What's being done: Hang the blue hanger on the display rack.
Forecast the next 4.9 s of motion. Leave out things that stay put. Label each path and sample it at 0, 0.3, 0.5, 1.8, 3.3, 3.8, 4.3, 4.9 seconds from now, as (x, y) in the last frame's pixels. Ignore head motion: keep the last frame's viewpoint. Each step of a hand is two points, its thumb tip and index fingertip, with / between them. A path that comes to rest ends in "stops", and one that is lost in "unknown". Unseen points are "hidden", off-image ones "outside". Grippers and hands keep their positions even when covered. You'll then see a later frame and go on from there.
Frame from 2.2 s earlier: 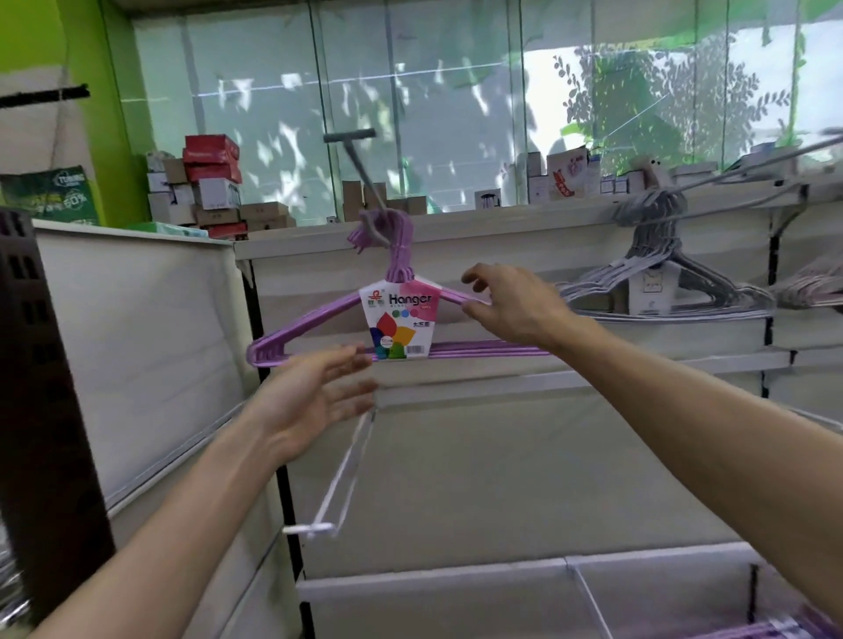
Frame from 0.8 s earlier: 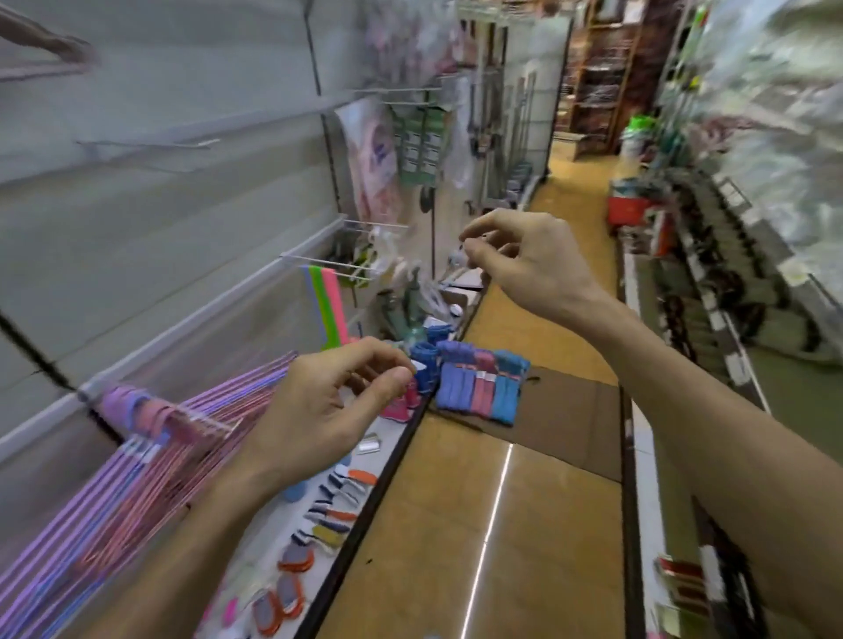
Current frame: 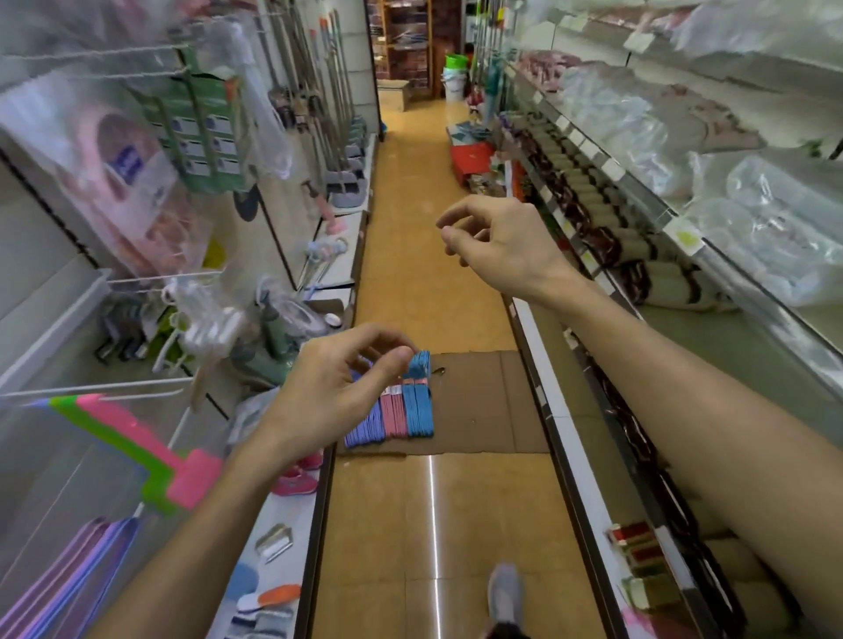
light blue hanger bundle: (418, 395) (418, 395) (418, 395) (418, 395) (444, 389) (450, 393) stops
left hand: (408, 352)/(415, 351) (427, 269)/(433, 271) (425, 252)/(428, 255) (406, 361)/(404, 358) (427, 353)/(422, 354) (443, 358)/(440, 358) stops
right hand: (446, 229)/(440, 226) (456, 210)/(450, 211) (452, 203)/(447, 204) (441, 377)/(440, 377) (449, 397)/(446, 397) (453, 403)/(453, 402) (440, 399)/(466, 389) (448, 403)/(465, 391)

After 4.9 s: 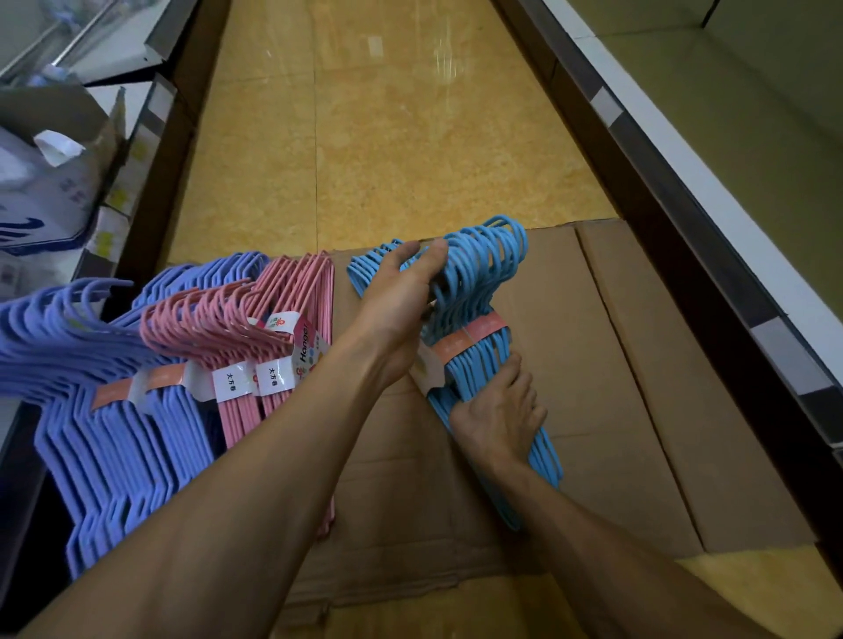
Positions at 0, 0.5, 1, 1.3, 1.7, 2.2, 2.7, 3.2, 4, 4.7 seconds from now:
light blue hanger bundle: (461, 356) (487, 325) (427, 285) (414, 290) (382, 287) hidden hidden hidden hidden hidden
left hand: (444, 244)/(431, 244) (381, 297)/(385, 300) (333, 214)/(336, 226) (318, 239)/(312, 237) (268, 240)/(268, 253) unknown
right hand: (462, 404)/(514, 358) (510, 379)/(534, 344) (490, 353)/(497, 335) (475, 344)/(471, 330) (458, 323)/(455, 320) unknown

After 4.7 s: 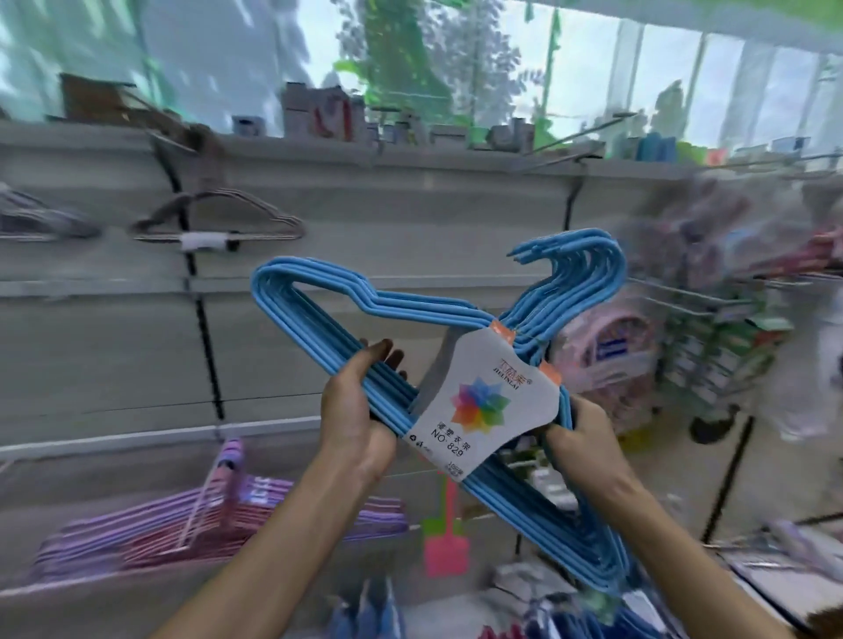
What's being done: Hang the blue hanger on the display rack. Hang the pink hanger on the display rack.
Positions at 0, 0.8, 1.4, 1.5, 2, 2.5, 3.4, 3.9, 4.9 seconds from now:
light blue hanger bundle: (477, 395) (204, 444) (302, 392) (303, 389) (298, 377) (303, 368) (297, 372) (291, 360) (401, 396)
left hand: (391, 348)/(390, 345) (84, 409)/(90, 416) (215, 399)/(223, 400) (221, 400)/(227, 400) (222, 386)/(233, 386) (237, 378)/(249, 375) (240, 381)/(245, 378) (241, 402)/(245, 398) (618, 502)/(628, 515)
right hand: (537, 432)/(525, 413) (284, 446)/(282, 408) (343, 382)/(340, 354) (343, 379)/(337, 352) (334, 362)/(331, 338) (330, 359)/(336, 333) (330, 370)/(333, 339) (357, 367)/(358, 344) (734, 463)/(726, 442)

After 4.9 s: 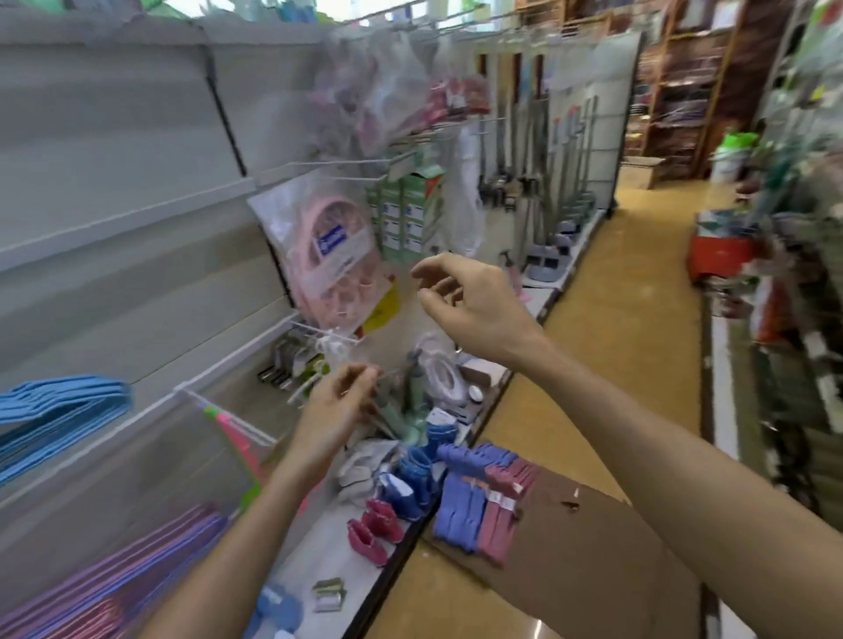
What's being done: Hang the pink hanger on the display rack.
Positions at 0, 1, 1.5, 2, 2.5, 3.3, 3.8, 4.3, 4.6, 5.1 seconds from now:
pink hanger bundle: (504, 505) (504, 505) (504, 505) (504, 505) (504, 505) (513, 512) (544, 533) (557, 542) stops
left hand: (371, 372)/(382, 377) (507, 394)/(511, 396) (513, 454)/(516, 454) (506, 477)/(508, 472) (513, 479)/(515, 469) (522, 482)/(524, 473) (540, 500)/(546, 488) (567, 513)/(574, 506) (573, 512)/(581, 506) (569, 502)/(575, 497)
right hand: (425, 291)/(415, 277) (572, 344)/(573, 337) (569, 451)/(570, 445) (547, 504)/(548, 500) (518, 528)/(521, 526) (507, 524)/(509, 525) (550, 549)/(549, 551) (558, 559)/(560, 561) (545, 557)/(577, 548) (552, 565)/(581, 553)

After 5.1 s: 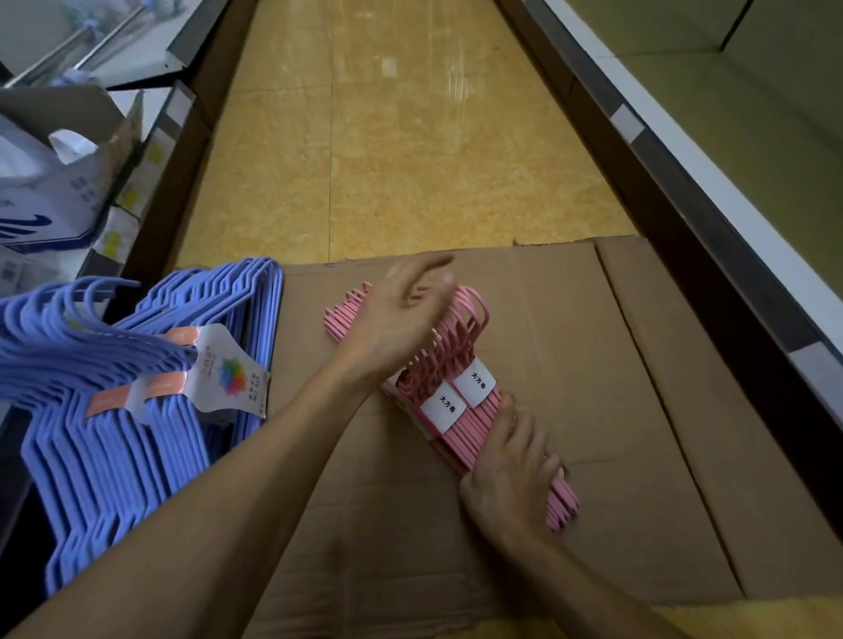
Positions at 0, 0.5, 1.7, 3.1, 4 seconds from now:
pink hanger bundle: (450, 395) (442, 387) (394, 369) hidden hidden
left hand: (453, 274)/(458, 252) (351, 339)/(342, 335) (268, 328)/(278, 342) unknown
right hand: (458, 461)/(511, 390) (481, 458)/(509, 380) (473, 408)/(454, 355) unknown

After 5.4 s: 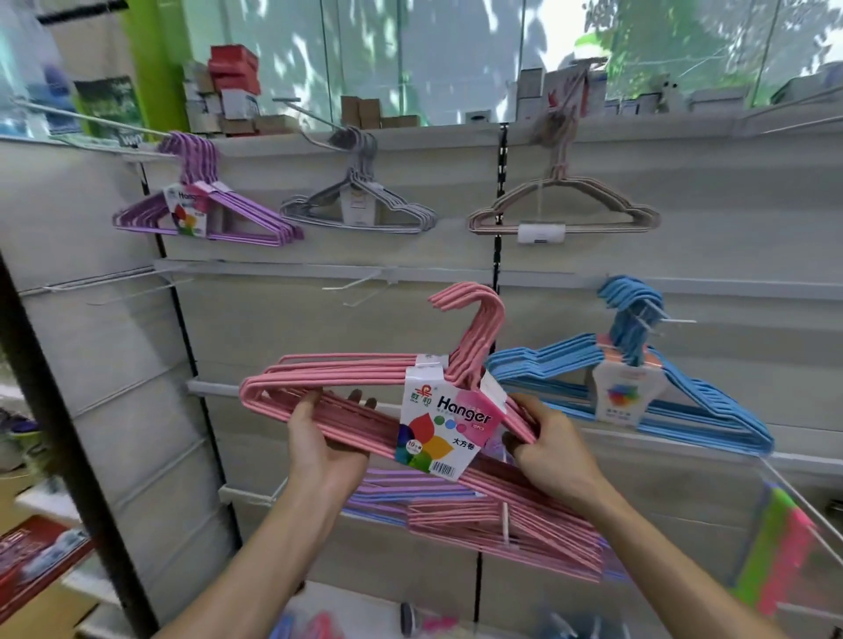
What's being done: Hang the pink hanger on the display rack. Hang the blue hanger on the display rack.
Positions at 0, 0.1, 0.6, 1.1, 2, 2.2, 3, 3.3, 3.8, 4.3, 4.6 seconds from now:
pink hanger bundle: (445, 422) (430, 409) (380, 362) (364, 347) (383, 341) (384, 341) (379, 338) (372, 336) (372, 336) hidden hidden
left hand: (329, 383)/(341, 391) (318, 380)/(334, 383) (291, 352)/(308, 354) (299, 339)/(310, 337) (333, 340)/(344, 332) (335, 339)/(343, 330) (325, 347)/(331, 348) (324, 357)/(324, 355) (443, 386)/(449, 385) outside outside
right hand: (509, 445)/(494, 401) (494, 426)/(480, 386) (433, 368)/(418, 342) (414, 351)/(404, 323) (420, 346)/(420, 317) (422, 349)/(421, 319) (413, 348)/(423, 319) (412, 332)/(420, 313) (541, 346)/(544, 325) outside unknown

